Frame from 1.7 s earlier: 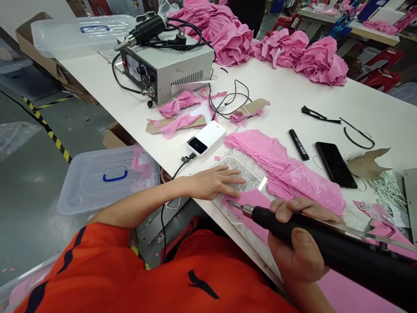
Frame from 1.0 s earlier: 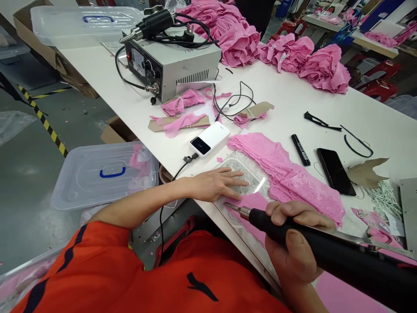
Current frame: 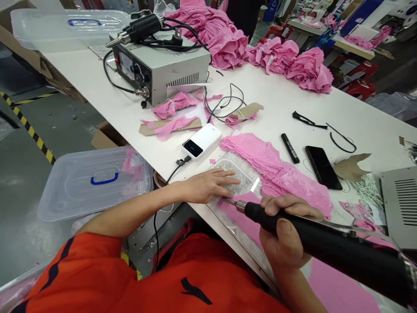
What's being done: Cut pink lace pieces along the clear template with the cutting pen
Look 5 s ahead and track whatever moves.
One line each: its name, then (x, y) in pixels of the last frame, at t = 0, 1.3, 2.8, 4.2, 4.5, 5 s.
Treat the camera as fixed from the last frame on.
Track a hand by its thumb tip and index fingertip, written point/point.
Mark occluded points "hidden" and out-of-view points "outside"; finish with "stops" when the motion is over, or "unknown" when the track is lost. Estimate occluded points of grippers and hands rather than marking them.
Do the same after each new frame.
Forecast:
black cutting pen: (329, 245) (389, 244) outside outside outside outside
left hand: (213, 190)/(230, 199) (236, 206)/(245, 204) (243, 205)/(251, 202) (251, 213)/(264, 214) (270, 253)/(281, 253) (272, 268)/(285, 266)
right hand: (278, 216)/(289, 215) (323, 207)/(336, 205) (348, 223)/(362, 225) (414, 267)/outside (415, 266)/outside outside

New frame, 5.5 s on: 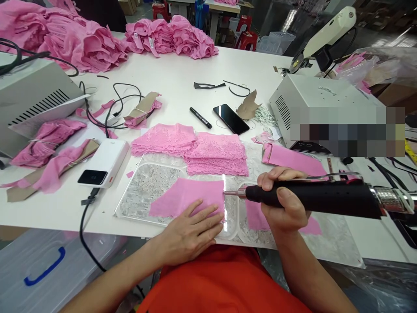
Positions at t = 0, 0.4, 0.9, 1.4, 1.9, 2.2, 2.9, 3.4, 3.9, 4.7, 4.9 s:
black cutting pen: (326, 197) (325, 199) (331, 210) (326, 213) (294, 185) (278, 183) (245, 190) (217, 186) (223, 186) (373, 199) (370, 194)
left hand: (215, 238)/(223, 227) (215, 238)/(222, 228) (215, 241)/(223, 232) (216, 244)/(223, 233) (172, 218)/(182, 207) (160, 218)/(168, 208) (148, 225)/(153, 218) (149, 225)/(153, 218) (147, 226)/(151, 219) (259, 236)/(261, 222) (258, 232)/(259, 213)
right hand: (279, 189)/(282, 181) (277, 190)/(281, 183) (287, 203)/(290, 195) (282, 208)/(284, 201) (254, 175)/(259, 172) (248, 176)/(253, 171) (220, 180)/(225, 174) (191, 180)/(196, 173) (199, 181)/(203, 173) (323, 185)/(327, 178) (323, 183)/(327, 177)

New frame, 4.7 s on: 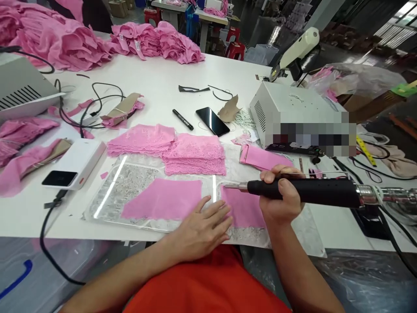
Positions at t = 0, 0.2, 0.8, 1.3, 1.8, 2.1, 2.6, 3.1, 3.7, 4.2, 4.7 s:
black cutting pen: (316, 192) (315, 188) (381, 201) (403, 216) (385, 213) (355, 207) (390, 215) (388, 214) (333, 199) (323, 194) (314, 190)
left hand: (230, 234)/(233, 219) (230, 229)/(233, 211) (229, 222)/(234, 205) (231, 224)/(235, 205) (220, 213)/(232, 201) (218, 211)/(229, 202) (226, 217)/(234, 205) (227, 218)/(234, 206) (205, 210)/(215, 202) (229, 232)/(233, 214) (232, 237)/(234, 213)
right hand: (280, 182)/(284, 175) (281, 180)/(284, 174) (334, 183)/(338, 176) (346, 197)/(352, 191) (343, 200)/(350, 193) (340, 200)/(346, 193) (341, 198)/(347, 192) (342, 198)/(348, 192) (311, 192)/(315, 182) (283, 185)/(287, 176) (276, 181)/(281, 173)

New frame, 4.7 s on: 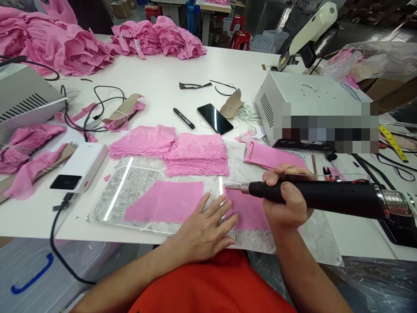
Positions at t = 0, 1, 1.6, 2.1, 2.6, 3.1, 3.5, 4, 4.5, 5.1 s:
black cutting pen: (328, 197) outside outside outside outside outside outside outside outside outside
left hand: (235, 242)/(238, 217) (226, 218)/(236, 208) (230, 213)/(237, 200) (232, 213)/(238, 199) (236, 215)/(240, 199) (233, 213)/(240, 199) (232, 212)/(243, 198) (232, 213)/(242, 198) (231, 213)/(242, 199) (230, 213)/(236, 199)
right hand: (282, 185)/(288, 176) (366, 200)/(372, 194) (362, 203)/(371, 198) (382, 210)/(390, 205) (386, 219)/(394, 213) (400, 225)/(408, 219) (410, 236)/outside outside outside outside

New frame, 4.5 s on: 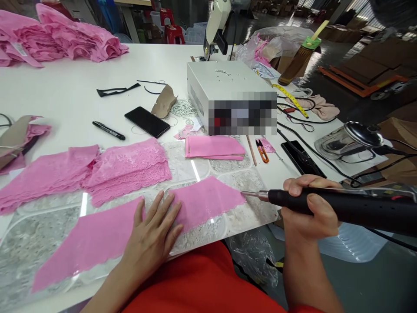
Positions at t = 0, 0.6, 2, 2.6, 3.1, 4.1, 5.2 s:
black cutting pen: (352, 207) (331, 205) (255, 184) (244, 185) (222, 194) (229, 203) hidden
left hand: (176, 222)/(183, 203) (176, 222)/(181, 205) (179, 229)/(177, 210) (176, 235)/(175, 218) (177, 257)/(180, 235) (175, 260)/(181, 241) (226, 237)/(221, 238)
right hand: (308, 197)/(311, 189) (306, 200)/(311, 194) (226, 178)/(231, 172) (218, 181)/(221, 175) (202, 193)/(206, 185) (206, 204)/(212, 194) unknown

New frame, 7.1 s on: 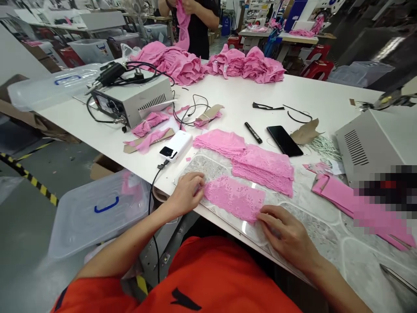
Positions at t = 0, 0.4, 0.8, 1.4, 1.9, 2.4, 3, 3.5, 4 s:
pink lace piece: (235, 197) (229, 200) (217, 179) (215, 134) (224, 134) stops
pink lace piece: (264, 163) (264, 163) (264, 161) (263, 159) (263, 157) (262, 157) (261, 156) (249, 201) (248, 207)
left hand: (201, 190)/(205, 188) (200, 197)/(203, 198) (211, 173)/(209, 176) (203, 129)/(203, 133) (238, 163)/(239, 162) (255, 147)/(245, 151) (257, 142)/(250, 146) (219, 184)/(215, 187) (218, 211)/(216, 214)
right hand: (263, 221)/(254, 218) (249, 218)/(244, 214) unknown

